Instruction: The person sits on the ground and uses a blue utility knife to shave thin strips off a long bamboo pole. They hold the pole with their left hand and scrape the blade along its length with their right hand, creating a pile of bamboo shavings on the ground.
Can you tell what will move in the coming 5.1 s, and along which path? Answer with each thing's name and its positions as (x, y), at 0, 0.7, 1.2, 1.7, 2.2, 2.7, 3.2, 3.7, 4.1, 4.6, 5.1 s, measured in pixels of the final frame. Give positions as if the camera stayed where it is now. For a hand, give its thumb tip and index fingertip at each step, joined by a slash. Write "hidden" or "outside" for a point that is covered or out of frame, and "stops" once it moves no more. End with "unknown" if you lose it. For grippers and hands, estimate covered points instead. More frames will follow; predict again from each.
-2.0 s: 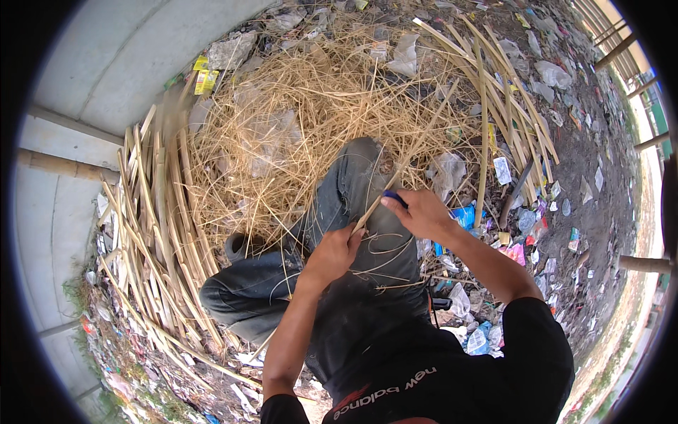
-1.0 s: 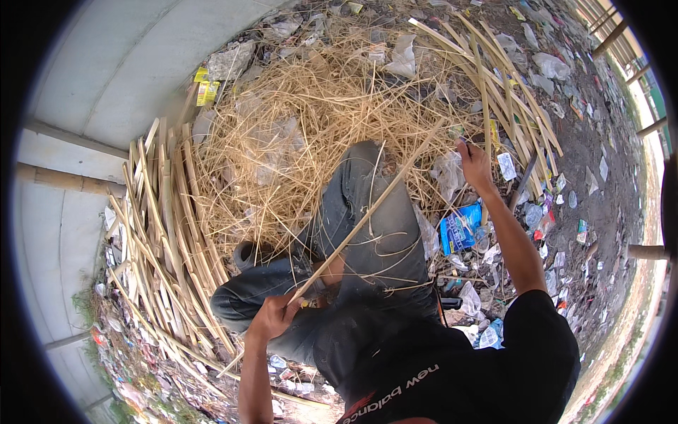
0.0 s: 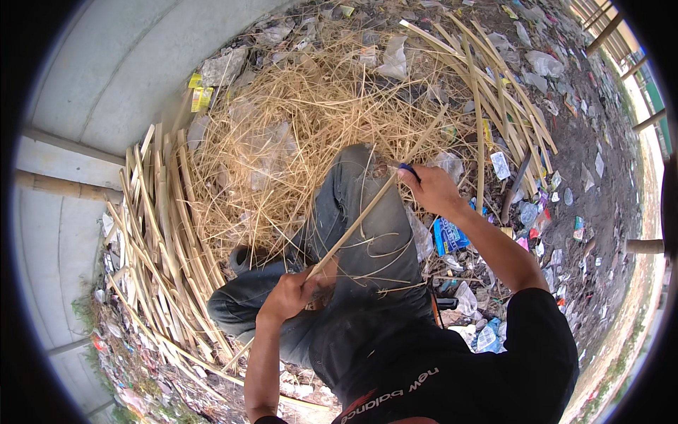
long bamboo strip: (341, 243) (332, 249) (331, 247) (330, 246) (335, 245) (367, 219) (368, 220) (367, 222) (365, 222) (360, 225) (356, 225)
blue utility knife: (408, 170) (457, 140) (435, 150) (451, 140) (408, 183) (388, 215) (391, 214) (392, 209) (379, 215) (387, 227) (422, 170)
left hand: (318, 278)/(317, 270) (290, 302)/(290, 290) (287, 299)/(286, 285) (283, 299)/(280, 282) (293, 294)/(289, 276) (361, 238)/(355, 232) (368, 231)/(361, 232) (368, 231)/(360, 234) (365, 236)/(358, 228) (353, 243)/(346, 241) (352, 242)/(338, 243)
right hand: (402, 173)/(413, 182) (444, 136)/(455, 152) (428, 149)/(443, 164) (451, 140)/(452, 152) (405, 183)/(418, 198) (381, 214)/(394, 224) (377, 213)/(394, 229) (377, 213)/(396, 226) (365, 224)/(381, 218) (370, 232)/(386, 237) (418, 168)/(426, 180)

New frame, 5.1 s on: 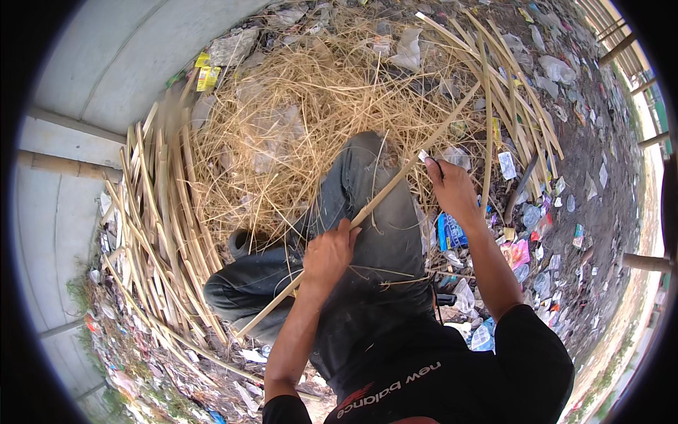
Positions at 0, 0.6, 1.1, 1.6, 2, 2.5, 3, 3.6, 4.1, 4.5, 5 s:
long bamboo strip: (362, 214) (362, 214) (372, 203) (374, 203) (375, 205) (374, 203) (375, 205) (376, 206) stops
blue utility knife: (432, 163) (410, 180) (398, 199) (397, 190) (397, 192) (396, 211) (398, 196) (400, 214) (430, 170) (424, 180) (403, 209)
left hand: (356, 232)/(343, 232) (357, 228)/(344, 229) (374, 214)/(360, 215) (374, 215)/(359, 218) (375, 215)/(361, 219) (375, 213)/(361, 218) (375, 214)/(361, 220) (375, 216)/(364, 217) (363, 228)/(363, 205) stops
right hand: (429, 161)/(436, 174) (404, 176)/(413, 192) (392, 199)/(403, 213) (390, 188)/(402, 202) (388, 191)/(396, 203) (384, 195)/(403, 222) (389, 197)/(399, 204) (388, 193)/(405, 217) (425, 165)/(432, 184) (420, 178)/(427, 198) (394, 206)/(402, 218)

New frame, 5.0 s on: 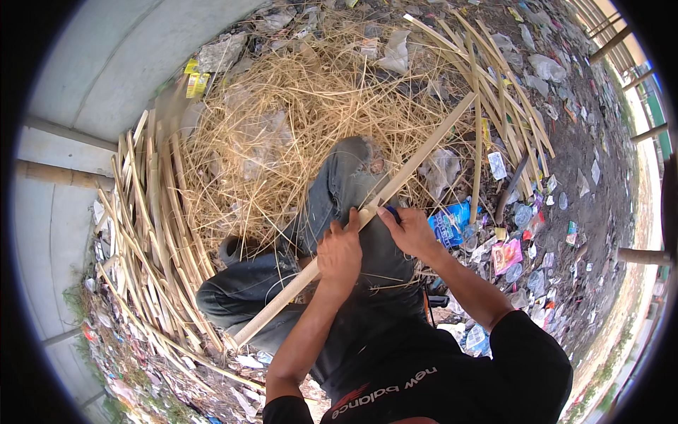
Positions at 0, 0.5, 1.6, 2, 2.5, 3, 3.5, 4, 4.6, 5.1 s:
long bamboo strip: (366, 214) (367, 213) (369, 215) (370, 212) (371, 214) (369, 217) (350, 246) (342, 255) (350, 246) (331, 258)
blue utility knife: (391, 212) (400, 222) (396, 209) (393, 225) (413, 187) (400, 215) (453, 161) (466, 151) (440, 171) (466, 151)
left hand: (349, 234)/(351, 211) (360, 234)/(357, 209) (371, 231)/(361, 214) (370, 229)/(361, 213) (373, 233)/(359, 213) (370, 236)/(357, 214) (333, 279)/(325, 253) (313, 297)/(308, 284) (332, 276)/(325, 259) (288, 309)/(283, 294)
right hand: (382, 209)/(391, 221) (386, 203)/(409, 228) (382, 206)/(397, 219) (386, 199)/(403, 233) (412, 182)/(414, 200) (390, 219)/(402, 218) (444, 159)/(451, 161) (459, 147)/(463, 161) (427, 171)/(434, 175) (457, 147)/(462, 152)

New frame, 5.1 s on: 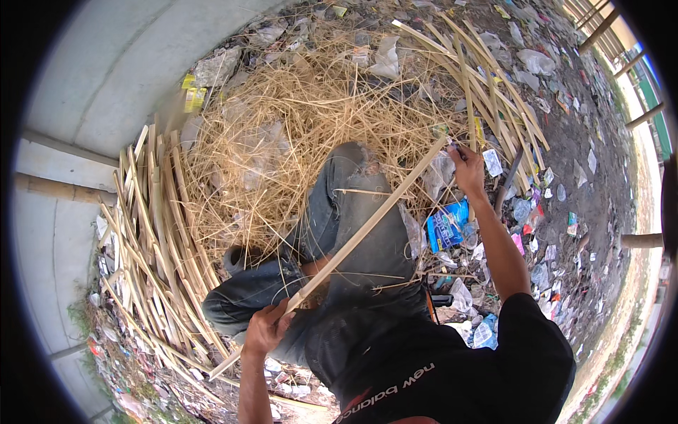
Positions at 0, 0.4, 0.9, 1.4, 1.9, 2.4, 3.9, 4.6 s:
long bamboo strip: (333, 263) (330, 259) (282, 210) (255, 205) (130, 263) (207, 250) (266, 204) (242, 199)
blue utility knife: (459, 152) (431, 167) (293, 205) (276, 226) (267, 271) (346, 172) (282, 189) (260, 195)
left hand: (293, 315)/(287, 300) (300, 318)/(299, 333) (277, 266)/(294, 286) (250, 265)/(277, 281) (159, 291)/(135, 252) (198, 277)/(164, 254) (270, 255)/(271, 263) (259, 267)/(265, 270)
right hand: (450, 147)/(456, 153) (423, 138)/(419, 153) (268, 219)/(289, 217) (254, 257)/(257, 229) (255, 284)/(247, 261) (337, 171)/(316, 158) (274, 203)/(295, 185) (260, 209)/(283, 190)

